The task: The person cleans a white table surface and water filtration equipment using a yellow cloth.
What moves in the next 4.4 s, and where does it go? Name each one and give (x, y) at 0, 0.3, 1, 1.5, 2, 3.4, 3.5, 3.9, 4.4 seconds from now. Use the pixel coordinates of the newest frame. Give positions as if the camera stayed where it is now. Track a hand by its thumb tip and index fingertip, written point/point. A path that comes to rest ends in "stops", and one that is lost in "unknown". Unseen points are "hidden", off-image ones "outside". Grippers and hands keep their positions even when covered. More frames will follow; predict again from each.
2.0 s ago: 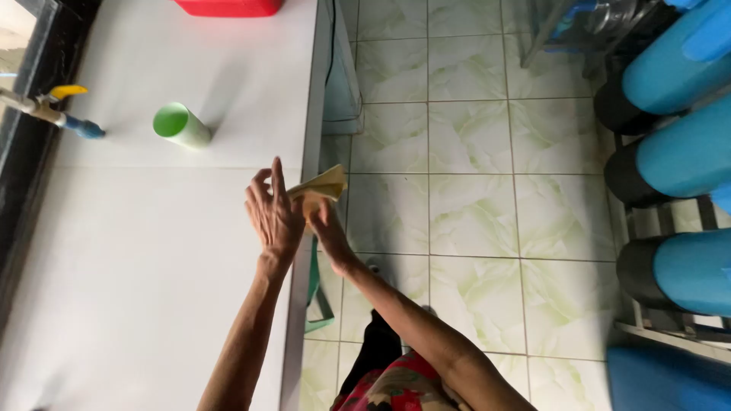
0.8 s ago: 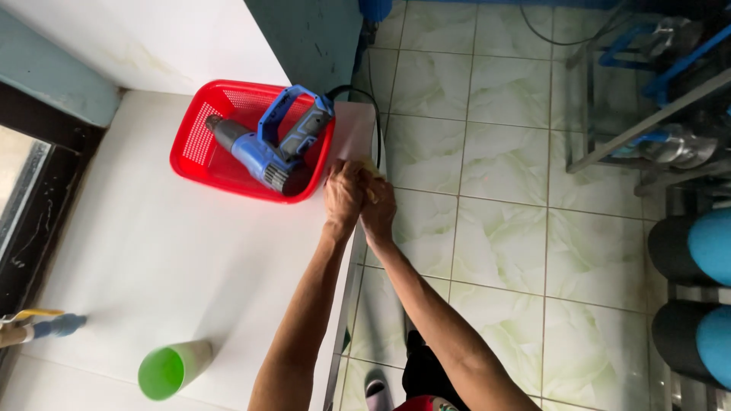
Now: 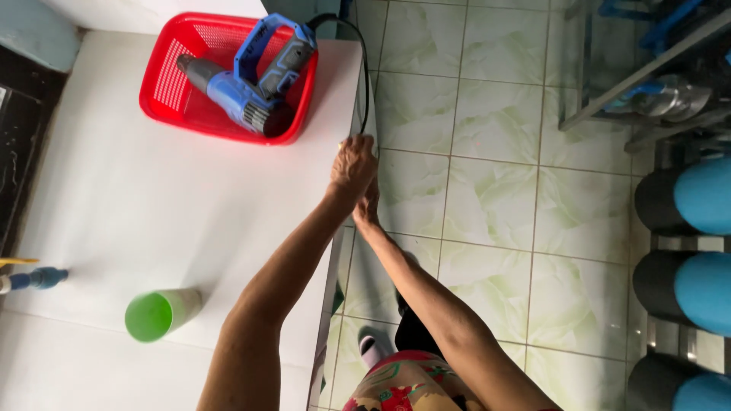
yellow cloth: (361, 194) (367, 217) (356, 238) (349, 242) (342, 247) (207, 402) (229, 379) (257, 336) (251, 247)
left hand: (366, 158)/(368, 147) (369, 256)/(370, 241) (365, 267)/(363, 261) (374, 189)/(372, 181) (356, 285)/(354, 268) outside outside (256, 361)/(238, 333) (273, 265)/(255, 234)
right hand: (348, 179)/(362, 162) (349, 273)/(364, 252) (349, 272)/(356, 261) (357, 204)/(361, 199) (346, 273)/(348, 265) (268, 394)/(264, 353) (281, 387)/(281, 366) (283, 338)/(275, 312) (264, 246)/(253, 238)

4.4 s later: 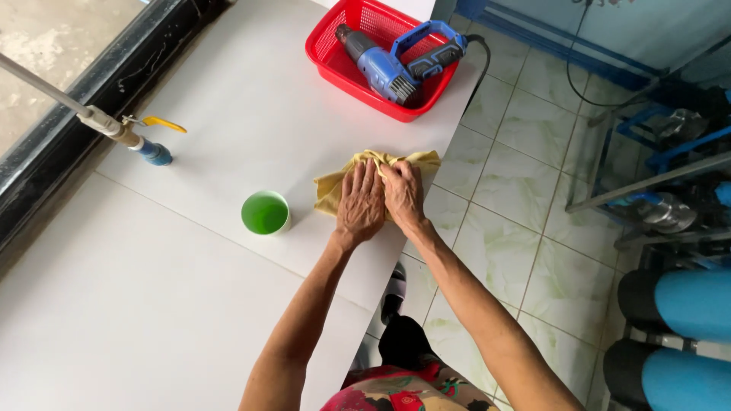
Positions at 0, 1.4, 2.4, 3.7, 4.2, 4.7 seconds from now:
yellow cloth: (371, 176) (420, 126) (402, 168) (326, 230) (279, 154) (299, 152)
left hand: (380, 198)/(376, 168) (436, 160)/(444, 125) (426, 204)/(429, 168) (341, 277)/(328, 239) (310, 182)/(285, 155) (326, 191)/(307, 165)
right hand: (385, 178)/(381, 168) (448, 139)/(449, 132) (437, 188)/(436, 173) (341, 251)/(334, 229) (300, 165)/(286, 146) (323, 172)/(307, 158)

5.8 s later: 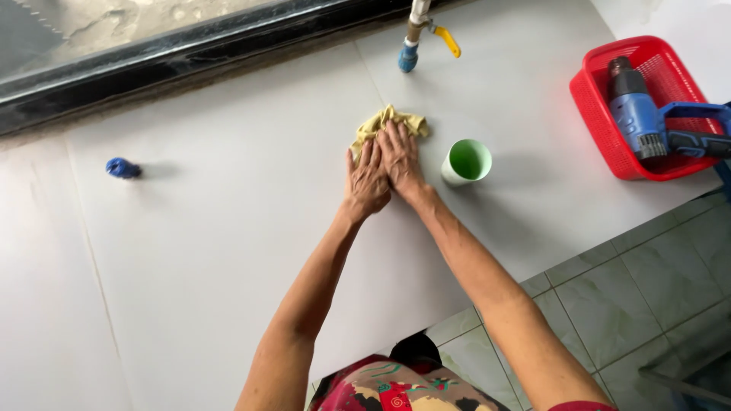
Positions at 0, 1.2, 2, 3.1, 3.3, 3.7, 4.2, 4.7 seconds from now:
yellow cloth: (387, 127) (339, 281) (435, 280) (498, 258) (472, 261) (372, 319) (349, 330) (410, 304)
left hand: (384, 180)/(385, 144) (296, 353)/(320, 323) (401, 299)/(431, 289) (470, 277)/(494, 262) (447, 284)/(471, 273) (344, 349)/(362, 332) (308, 351)/(332, 335) (374, 320)/(401, 307)
right hand: (386, 149)/(380, 129) (338, 322)/(340, 292) (404, 287)/(433, 282) (460, 256)/(488, 257) (441, 267)/(458, 266) (334, 329)/(365, 327) (316, 334)/(332, 338) (388, 302)/(393, 306)

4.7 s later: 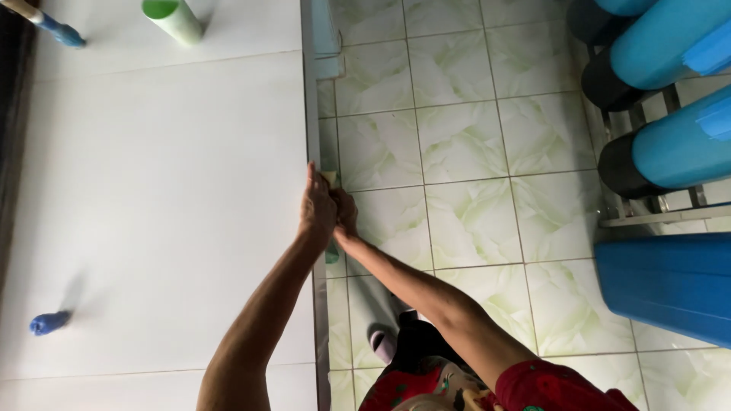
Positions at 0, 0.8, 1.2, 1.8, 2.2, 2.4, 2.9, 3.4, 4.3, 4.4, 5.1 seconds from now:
yellow cloth: (328, 180) (346, 225) (346, 307) (344, 330) (311, 298) (317, 308) (334, 335) (333, 276) outside outside (332, 241)
left hand: (326, 216)/(324, 189) (345, 263)/(341, 239) (344, 360)/(343, 326) (342, 383)/(339, 351) (329, 332)/(326, 301) (334, 347)/(328, 320) (345, 384)/(347, 346) (339, 327)/(340, 291) outside outside (344, 290)/(336, 256)
right hand: (324, 201)/(330, 198) (325, 252)/(332, 242) (333, 335)/(343, 317) (336, 352)/(344, 341) (331, 300)/(334, 294) (332, 313)/(339, 306) (337, 351)/(341, 340) (329, 300)/(339, 282) outside outside (333, 268)/(338, 254)

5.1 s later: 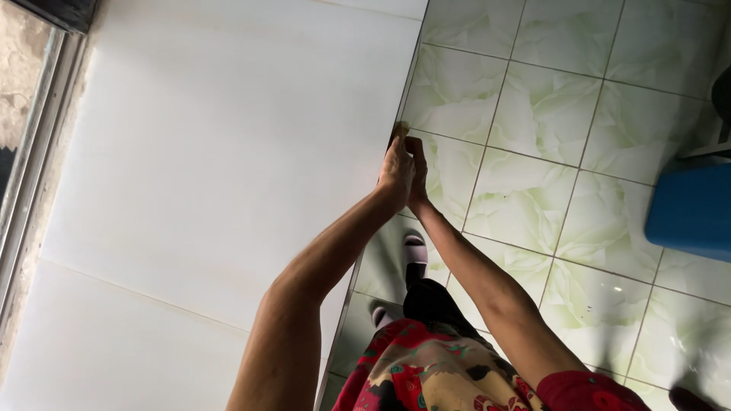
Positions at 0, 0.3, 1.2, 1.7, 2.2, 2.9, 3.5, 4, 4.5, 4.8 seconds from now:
yellow cloth: (401, 130) (412, 144) (367, 299) (384, 174) (388, 172) (333, 218) (315, 157) (340, 234) (295, 409) outside
left hand: (396, 188)/(399, 150) (407, 199)/(413, 168) (353, 346)/(353, 324) (377, 223)/(377, 202) (378, 229)/(387, 197) (342, 271)/(336, 239) (342, 206)/(328, 169) (367, 291)/(350, 260) outside outside
right hand: (392, 160)/(403, 147) (397, 187)/(403, 181) (350, 321)/(367, 308) (366, 217)/(376, 208) (373, 206)/(381, 200) (348, 240)/(336, 231) (322, 159)/(324, 158) (358, 248)/(353, 237) (311, 389)/(292, 358) (194, 375)/(162, 371)

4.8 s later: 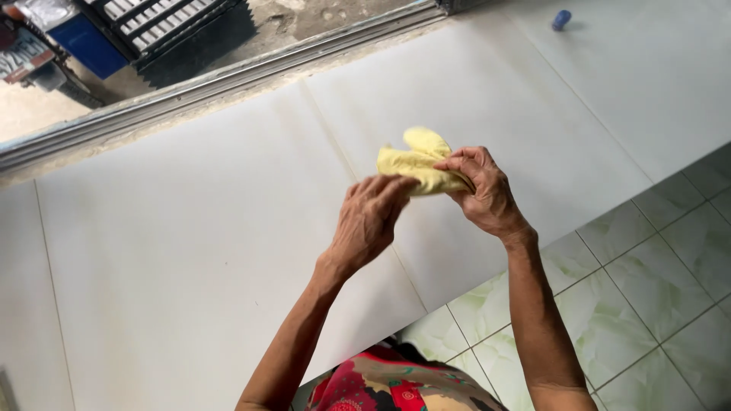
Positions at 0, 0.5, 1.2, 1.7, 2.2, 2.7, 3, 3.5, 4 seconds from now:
yellow cloth: (419, 164) (396, 172) (373, 122) (334, 82) (334, 67) (378, 93) (427, 122) (436, 134) (416, 105)
left hand: (399, 194)/(408, 176) (402, 180)/(398, 161) (385, 125)/(372, 105) (346, 80)/(330, 64) (347, 69)/(333, 55) (394, 114)/(378, 96) (440, 149)/(427, 124) (451, 153)/(439, 126) (434, 116)/(417, 94)
right hand: (442, 185)/(437, 165) (418, 174)/(412, 150) (386, 117)/(375, 98) (344, 72)/(331, 57) (350, 61)/(338, 51) (392, 104)/(382, 94) (441, 140)/(432, 123) (447, 145)/(440, 124) (429, 107)/(419, 91)

